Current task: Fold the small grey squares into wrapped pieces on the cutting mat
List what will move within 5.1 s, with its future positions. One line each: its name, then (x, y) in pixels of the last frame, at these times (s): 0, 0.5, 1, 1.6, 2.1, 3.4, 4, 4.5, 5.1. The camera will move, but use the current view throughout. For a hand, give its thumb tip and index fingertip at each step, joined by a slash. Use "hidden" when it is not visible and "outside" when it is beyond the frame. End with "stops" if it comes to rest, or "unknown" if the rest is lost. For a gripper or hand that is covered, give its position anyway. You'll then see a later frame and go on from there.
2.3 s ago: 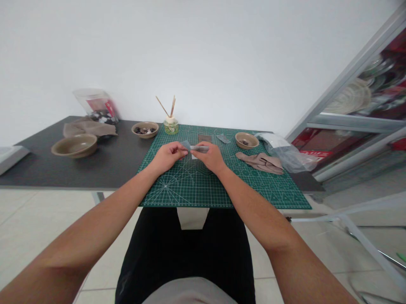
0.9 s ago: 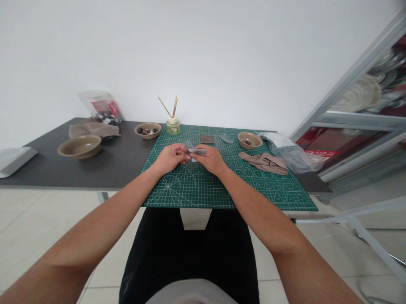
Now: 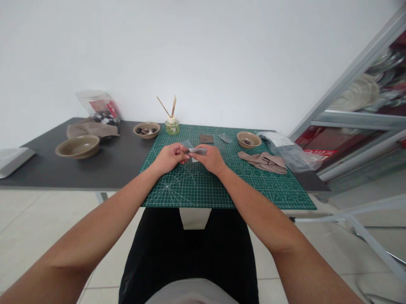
small translucent grey plastic pouch: (195, 153) (196, 149) (193, 149) (188, 147) stops
right hand: (189, 154)/(192, 154) (192, 150)/(194, 149) (196, 150)/(191, 147) (193, 154)/(181, 146) (192, 155)/(181, 147) (193, 154)/(181, 144) (194, 152)/(187, 142) (192, 155)/(182, 146) (192, 155)/(183, 146)

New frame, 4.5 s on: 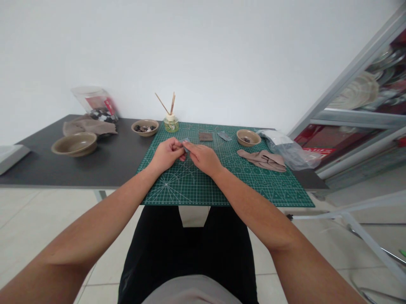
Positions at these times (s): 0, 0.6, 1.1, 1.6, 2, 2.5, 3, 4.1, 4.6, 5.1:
small translucent grey plastic pouch: (187, 147) (187, 147) (188, 147) (192, 150) (188, 165) (188, 165) (190, 162) stops
left hand: (187, 150)/(181, 149) (188, 150)/(182, 149) (187, 147)/(181, 147) (181, 148)/(182, 143) (185, 147)/(184, 141) (186, 152)/(184, 150) (190, 166)/(191, 154) (190, 164)/(189, 158) stops
right hand: (192, 153)/(181, 144) (192, 153)/(182, 144) (193, 152)/(185, 143) (194, 149)/(194, 140) (189, 157)/(187, 155) (187, 152)/(187, 147) (191, 161)/(193, 157) stops

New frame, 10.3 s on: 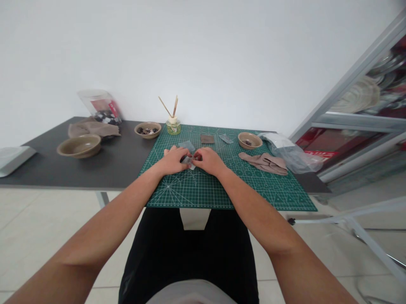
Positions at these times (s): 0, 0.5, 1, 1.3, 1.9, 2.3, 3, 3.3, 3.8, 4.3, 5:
small translucent grey plastic pouch: (190, 162) (189, 162) (188, 162) (190, 162) (188, 159) (177, 148) (167, 145) stops
small grey-brown fabric square: hidden hidden hidden hidden (209, 144) (222, 140) (222, 138) (222, 139) (218, 140) (210, 142) (178, 150)
left hand: (191, 166)/(189, 159) (191, 166)/(189, 160) (191, 166)/(189, 160) (191, 165)/(190, 160) (189, 166)/(188, 154) (182, 153)/(176, 154) (164, 146)/(168, 144) (160, 150)/(167, 148) (156, 138)/(160, 135) (185, 136)/(184, 130) (177, 153)/(173, 151)
right hand: (192, 162)/(194, 160) (191, 163)/(193, 161) (191, 164)/(193, 162) (194, 160)/(196, 159) (203, 145)/(206, 145) (217, 135)/(218, 136) (216, 134)/(219, 135) (216, 134)/(219, 135) (212, 137)/(214, 138) (204, 144)/(207, 142) (177, 155)/(177, 152)

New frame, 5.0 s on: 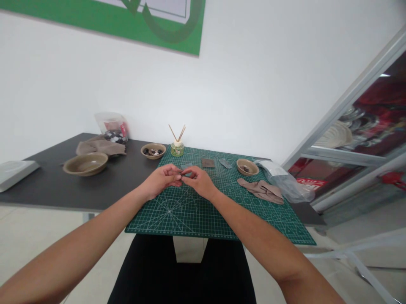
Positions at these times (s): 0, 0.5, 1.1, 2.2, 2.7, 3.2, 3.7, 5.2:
wooden glue stick: (181, 133) (181, 133) (181, 136) (187, 128) (203, 150) (200, 168) (198, 171) (196, 173)
small grey-brown fabric square: (183, 174) (173, 177) stops
left hand: (182, 178)/(178, 175) (178, 185)/(178, 178) (177, 186)/(179, 178) (175, 181)/(173, 175) stops
right hand: (181, 179)/(181, 176) (181, 135)/(186, 131) (178, 132)/(180, 135) (189, 122)/(189, 127) (211, 141)/(210, 147) (208, 161)/(207, 166) (206, 163)/(205, 168) (204, 164)/(203, 169)

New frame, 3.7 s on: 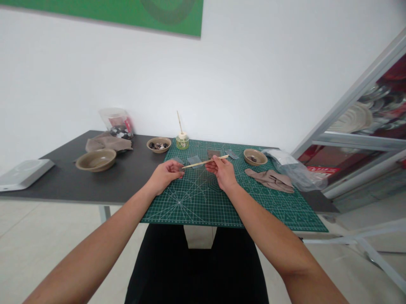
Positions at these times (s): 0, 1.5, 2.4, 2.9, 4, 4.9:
wooden glue stick: (205, 162) (203, 164) (195, 125) (188, 127) (184, 121) (181, 126)
right hand: (212, 154)/(212, 159) (211, 155)/(210, 161) (197, 116)/(197, 122) (187, 120)/(188, 125) (182, 117)/(183, 120) (179, 144)/(181, 141)

